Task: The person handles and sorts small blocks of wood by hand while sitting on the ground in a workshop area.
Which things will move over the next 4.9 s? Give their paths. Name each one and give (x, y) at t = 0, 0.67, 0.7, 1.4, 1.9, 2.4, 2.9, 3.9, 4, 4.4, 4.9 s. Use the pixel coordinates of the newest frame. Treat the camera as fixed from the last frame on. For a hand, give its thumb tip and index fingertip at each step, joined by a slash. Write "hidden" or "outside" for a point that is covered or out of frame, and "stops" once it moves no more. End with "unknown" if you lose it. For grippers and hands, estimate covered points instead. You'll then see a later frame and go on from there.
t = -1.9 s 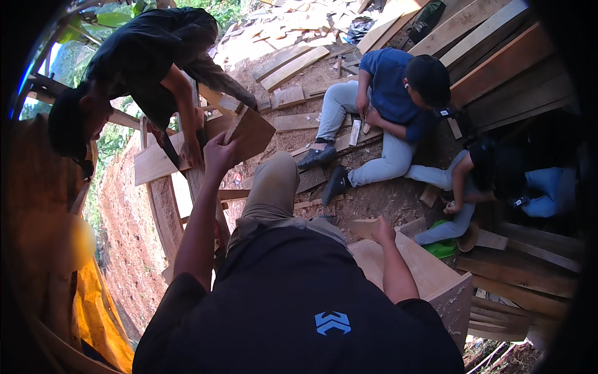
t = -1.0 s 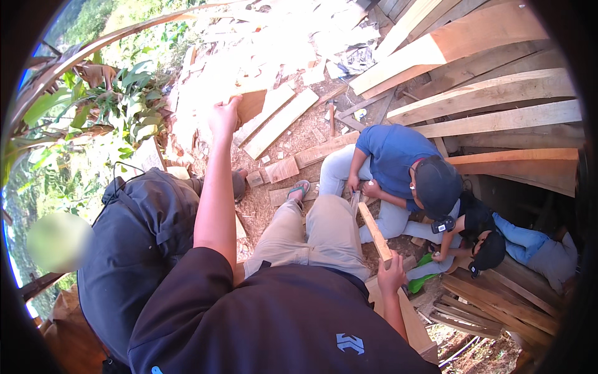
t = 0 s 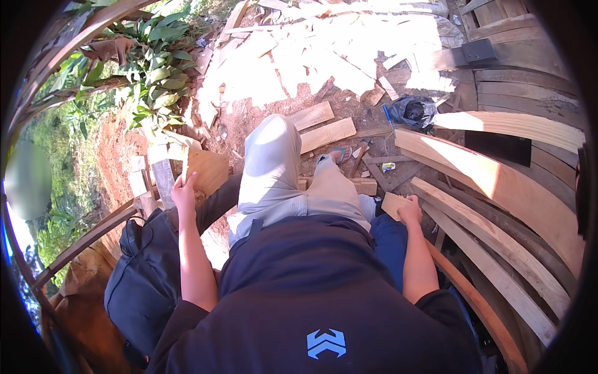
short wide wood block: (206, 171) (216, 79) (216, 75) (227, 98) (259, 105) (253, 114) (257, 93) stops
narrow pale wood plank: (396, 206) (369, 80) (362, 71) (304, 64) (306, 77) (294, 88) (294, 73) (289, 80) (290, 81) (292, 82) (288, 77)
wide thick wood plank: hidden (338, 72) (338, 72) (338, 72) (338, 72) (338, 72) (338, 72) (338, 72) (338, 72) (337, 71) (322, 49)
left hand: (194, 174)/(192, 174) (206, 72)/(203, 71) (205, 69)/(203, 68) (219, 94)/(216, 95) (250, 99)/(247, 97) (245, 111)/(245, 107) (240, 98)/(238, 96) (293, 81)/(291, 92) (294, 82)/(292, 92) (297, 82)/(294, 93) (291, 77)/(292, 90)
right hand: (400, 210)/(410, 199) (377, 102)/(392, 89) (371, 91)/(386, 78) (312, 69)/(322, 65) (313, 87)/(312, 90) (301, 97)/(300, 101) (298, 87)/(305, 85) (336, 83)/(339, 63) (340, 85)/(342, 65) (344, 84)/(342, 65) (329, 58)/(325, 44)

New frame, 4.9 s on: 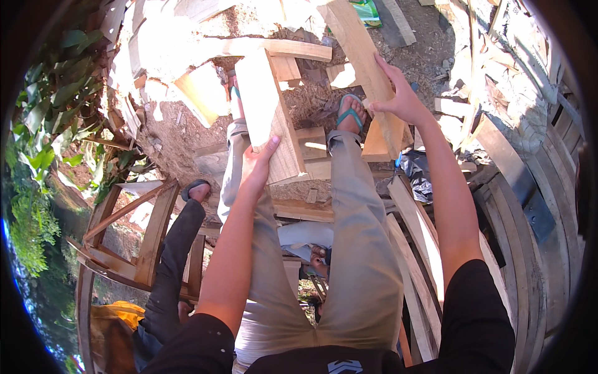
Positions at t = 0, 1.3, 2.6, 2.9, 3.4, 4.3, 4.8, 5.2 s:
narrow pale wood plank: (269, 115) (275, 142) (240, 152) (243, 153) (256, 146) (276, 150) (282, 152) (284, 155)
wide thick wood plank: (367, 71) (278, 119) (224, 110) (226, 110) (238, 102) (265, 100) (272, 101) (277, 103)
left hand: (277, 137)/(273, 142) (273, 146)/(276, 167) (232, 157)/(247, 173) (236, 157)/(251, 171) (248, 150)/(261, 164) (266, 151)/(276, 169) (274, 154)/(284, 174) (275, 154)/(283, 180)
right hand: (373, 106)/(377, 55) (264, 120)/(261, 72) (207, 118)/(216, 81) (211, 120)/(217, 79) (223, 109)/(227, 73) (244, 100)/(251, 73) (252, 102)/(257, 72) (258, 105)/(264, 77)

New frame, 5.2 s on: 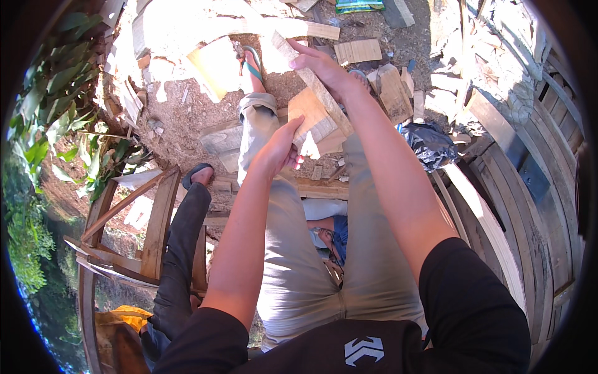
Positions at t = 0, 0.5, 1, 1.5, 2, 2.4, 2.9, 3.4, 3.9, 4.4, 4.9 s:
narrow pale wood plank: (310, 116) (304, 119) (272, 105) (272, 137) (238, 142) (236, 138) (247, 125) (269, 121) (264, 125) (289, 133) (267, 97)
wide thick wood plank: (301, 69) (296, 68) (322, 70) (331, 53) (307, 24) (276, 16) stops
left hand: (301, 115)/(309, 141) (295, 118)/(300, 139) (258, 108)/(269, 127) (257, 143)/(268, 160) (227, 158)/(251, 162) (224, 156)/(252, 154) (230, 146)/(256, 145) (241, 145)/(263, 151) (239, 153)/(266, 156) (262, 162)/(286, 171) (238, 124)/(261, 130)
right hand: (291, 65)/(288, 45) (288, 68)/(290, 51) (317, 70)/(322, 54) (312, 51)/(338, 33) (272, 21)/(276, 8) (275, 19)/(281, 4) (291, 50)/(299, 34) (333, 111)/(332, 97) (342, 138)/(335, 128) (346, 155)/(339, 149) (314, 117)/(310, 112)

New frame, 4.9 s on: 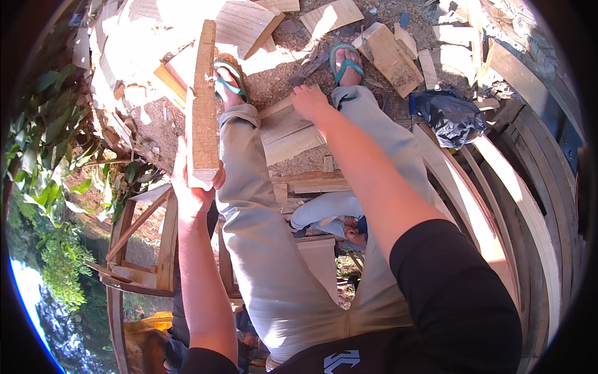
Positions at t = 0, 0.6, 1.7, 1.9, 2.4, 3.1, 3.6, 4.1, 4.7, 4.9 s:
narrow pale wood plank: (203, 103) (187, 101) (313, 12) outside outside stops
left hand: (175, 143)/(204, 142) (165, 133)/(192, 134) (240, 126)/(254, 129) (220, 172)/(218, 162) (248, 243)/(242, 245) (249, 315)/(241, 328) (90, 170)/(97, 176) outside outside outside
right hand: (303, 104)/(298, 99) (310, 115)/(308, 113) (325, 33)/(328, 27) (335, 6)/(341, 2) (383, 241)/(400, 209) (415, 301)/(431, 298) outside outside outside outside

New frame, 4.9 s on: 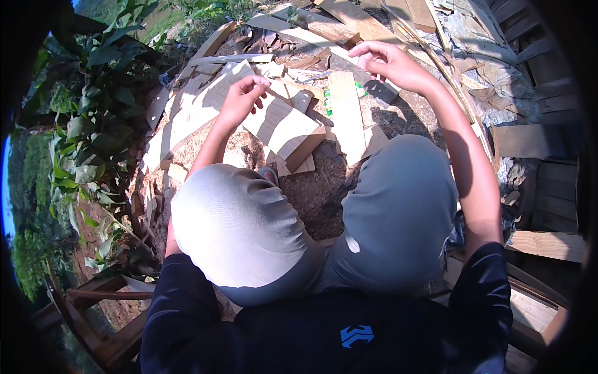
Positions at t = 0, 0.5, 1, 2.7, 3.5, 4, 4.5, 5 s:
narrow pale wood plank: (347, 114) (347, 114) (347, 114) (347, 114) (347, 114) (347, 114) (345, 101) (347, 102)
wide thick wood plank: (280, 126) (280, 126) (280, 126) (280, 126) (280, 126) (280, 126) (278, 121) (276, 114)
left hand: (270, 84)/(271, 87) (267, 81)/(271, 80) (274, 85)/(276, 85) (177, 139)/(178, 132) (64, 140)/(68, 120) (249, 119)/(249, 116) (271, 126)/(249, 124) (280, 130)/(260, 124)
right hand: (367, 65)/(353, 57) (364, 124)/(360, 120) (372, 112)/(366, 108) (447, 204)/(421, 167) (466, 92)/(443, 49) (347, 114)/(354, 104) (337, 130)/(359, 107) (334, 95)/(348, 95)

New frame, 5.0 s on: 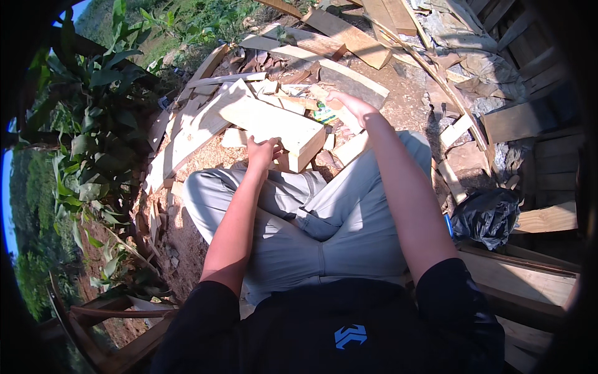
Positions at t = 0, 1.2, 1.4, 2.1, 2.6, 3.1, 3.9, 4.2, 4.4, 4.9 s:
narrow pale wood plank: (340, 108) (353, 105) (383, 86) (247, 145) (217, 143) (192, 155) (174, 153) (171, 157) (168, 162) (171, 164)
wide thick wood plank: (273, 126) (271, 124) (288, 127) (257, 174) (238, 158) (227, 159) (206, 155) (221, 153) (219, 159) (221, 160)
left hand: (278, 141)/(258, 138) (265, 118)/(263, 122) (261, 112)/(273, 115) (219, 136)/(242, 133) (181, 159)/(212, 135) (181, 167)/(205, 138) (180, 164)/(199, 139) (186, 161)/(207, 138) (184, 165)/(205, 141) (186, 170)/(209, 144)
right hand: (326, 102)/(340, 102) (354, 101)/(347, 105) (385, 114)/(386, 96) (351, 182)/(316, 133) (331, 154)/(275, 118) (304, 132)/(238, 110) (274, 119)/(211, 105) (272, 110)/(205, 107) (273, 122)/(204, 118) (279, 128)/(208, 121)

